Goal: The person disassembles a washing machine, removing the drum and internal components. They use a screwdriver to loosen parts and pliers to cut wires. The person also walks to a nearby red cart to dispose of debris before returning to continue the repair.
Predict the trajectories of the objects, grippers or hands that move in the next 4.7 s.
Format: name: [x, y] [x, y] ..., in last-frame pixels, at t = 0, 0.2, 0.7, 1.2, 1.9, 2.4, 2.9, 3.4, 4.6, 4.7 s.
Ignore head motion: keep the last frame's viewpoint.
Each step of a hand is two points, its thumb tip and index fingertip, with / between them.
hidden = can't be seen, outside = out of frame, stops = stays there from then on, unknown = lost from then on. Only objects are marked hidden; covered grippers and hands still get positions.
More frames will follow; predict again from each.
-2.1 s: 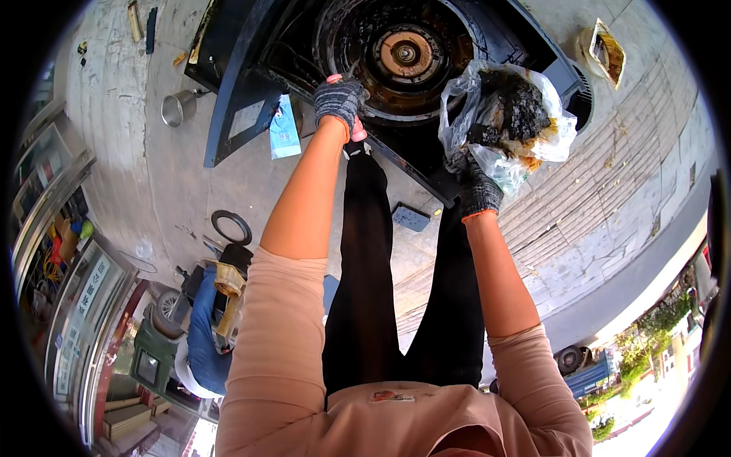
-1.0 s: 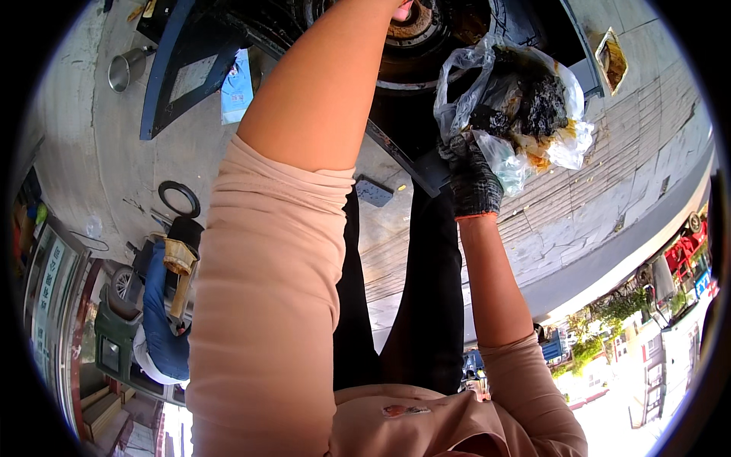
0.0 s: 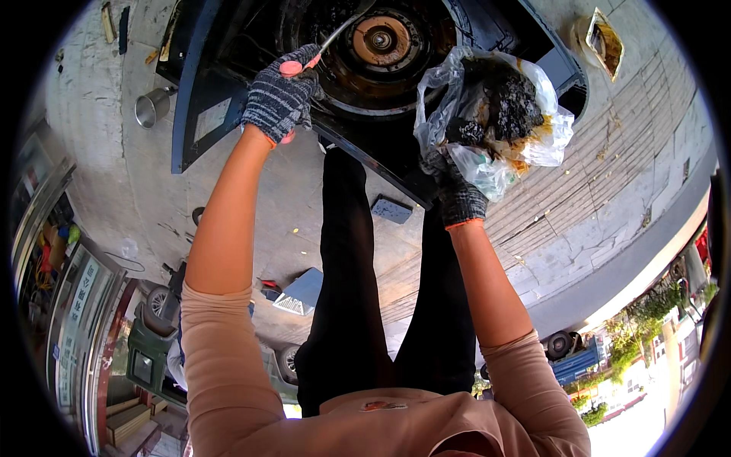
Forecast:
red-handled metal scraper: [324, 47] [327, 40] [367, 29] [393, 22] [380, 169] [375, 204] [263, 209] [272, 213] [254, 188] [254, 188]
left hand: [308, 77]/[316, 55] [338, 58]/[337, 43] [369, 38]/[367, 22] [381, 33]/[382, 22] [322, 259]/[351, 221] [326, 319]/[352, 281] [251, 265]/[242, 245] [257, 237]/[231, 219] [402, 89]/[411, 89] [426, 81]/[435, 73]
right hand: [438, 179]/[437, 165] [432, 172]/[429, 158] [443, 175]/[444, 158] [456, 165]/[460, 153] [454, 151]/[461, 139] [455, 136]/[462, 127] [447, 190]/[455, 171] [480, 226]/[475, 221] [547, 134]/[546, 131] [549, 139]/[547, 135]

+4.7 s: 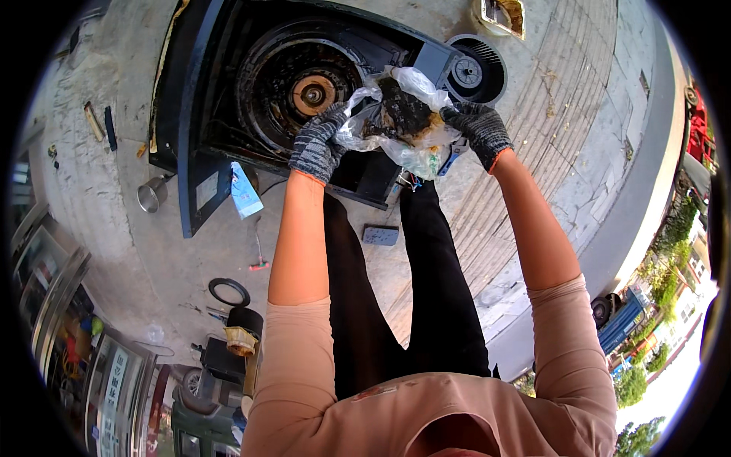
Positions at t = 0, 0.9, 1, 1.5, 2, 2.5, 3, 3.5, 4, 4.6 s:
plastic bag of black grease: [400, 118] [416, 116] [421, 117] [403, 123] [404, 119] [449, 119] [461, 120] [468, 122] [451, 120] [464, 144]
light blue paper booklet: [244, 192] [244, 192] [244, 192] [244, 192] [244, 192] [244, 192] [241, 185] [238, 185] [279, 180] [259, 260]
left hand: [340, 115]/[346, 107] [412, 202]/[408, 199] [437, 190]/[428, 182] [417, 158]/[421, 155] [366, 165]/[361, 167] [267, 204]/[239, 211] [261, 185]/[245, 195] [249, 186]/[237, 193] [276, 209]/[277, 208] [277, 277]/[273, 260]
right hand: [443, 114]/[445, 112] [447, 119]/[451, 105] [454, 116]/[452, 100] [443, 147]/[432, 133] [435, 135]/[441, 115] [457, 138]/[467, 117] [464, 141]/[475, 122] [471, 144]/[482, 126] [457, 140]/[466, 121] [505, 169]/[514, 123]

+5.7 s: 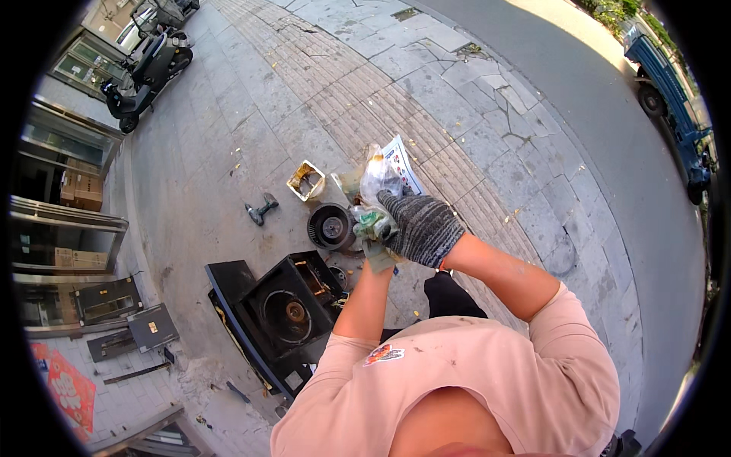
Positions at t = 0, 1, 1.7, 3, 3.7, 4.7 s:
plastic bag of black grease: [377, 194] [458, 12] outside outside outside outside
light blue paper booklet: [397, 171] [438, 0] outside outside outside outside
left hand: [357, 213]/[379, 193] [437, 6]/[450, 13] outside outside outside outside
right hand: [380, 236]/[383, 205] [469, 3]/[457, 5] outside outside outside outside

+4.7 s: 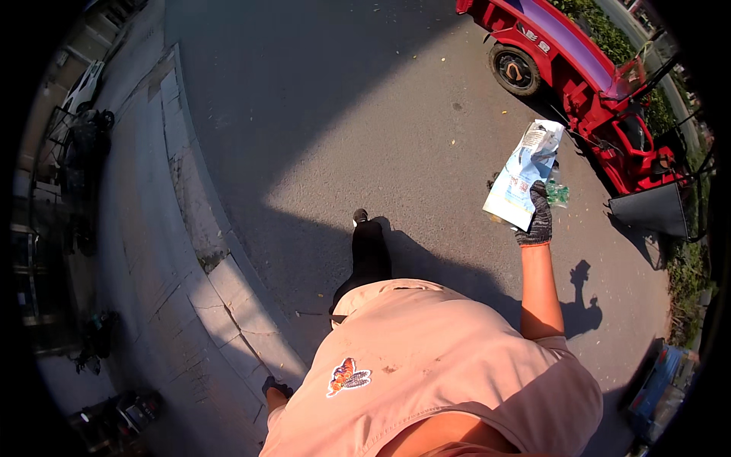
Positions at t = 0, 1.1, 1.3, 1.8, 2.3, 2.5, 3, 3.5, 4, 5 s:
plastic bag of black grease: [555, 190] outside outside outside outside outside outside outside outside outside
light blue paper booklet: [524, 174] outside outside outside outside outside outside outside outside outside
left hand: [263, 355]/[268, 359] [288, 33]/[284, 37] outside outside outside outside outside outside outside outside
right hand: [534, 187]/[516, 170] outside outside outside outside outside outside outside outside outside

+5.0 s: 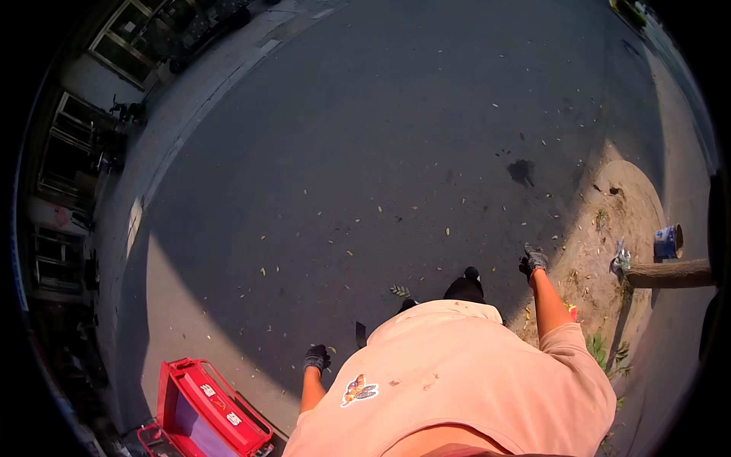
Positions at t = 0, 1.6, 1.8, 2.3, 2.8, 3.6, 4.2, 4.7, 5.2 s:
left hand: [319, 344]/[325, 348] [133, 307]/[135, 308] [142, 316]/[144, 317] [123, 326]/[123, 326] [107, 316]/[108, 317] [92, 325]/[93, 325] [98, 333]/[98, 332] [86, 327]/[87, 328] [90, 329]/[90, 329]
right hand: [522, 245]/[526, 247] [158, 213]/[162, 212] [130, 238]/[132, 235] [115, 262]/[116, 259] [103, 263]/[103, 261] [96, 280]/[96, 277] [86, 297]/[86, 296] [86, 294]/[86, 292] [79, 298]/[79, 296]

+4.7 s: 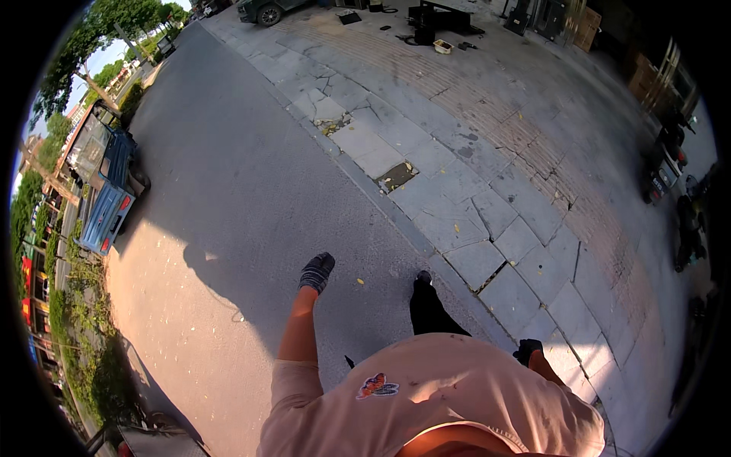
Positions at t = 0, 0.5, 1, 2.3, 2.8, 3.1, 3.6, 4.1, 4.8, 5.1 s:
left hand: [321, 268]/[319, 264] [318, 240]/[319, 246] [339, 63]/[338, 67] [378, 8]/[378, 9] [356, 16]/[356, 17] [352, 3]/[351, 4] [354, 0]/[353, 1] outside outside [386, 2]/[386, 3]
right hand: [509, 353]/[517, 348] [460, 126]/[462, 122] [459, 120]/[464, 119] [441, 30]/[442, 30] [416, 6]/[417, 6] [408, 6]/[410, 6] [402, 1]/[402, 1] outside outside [398, 0]/[399, 2]

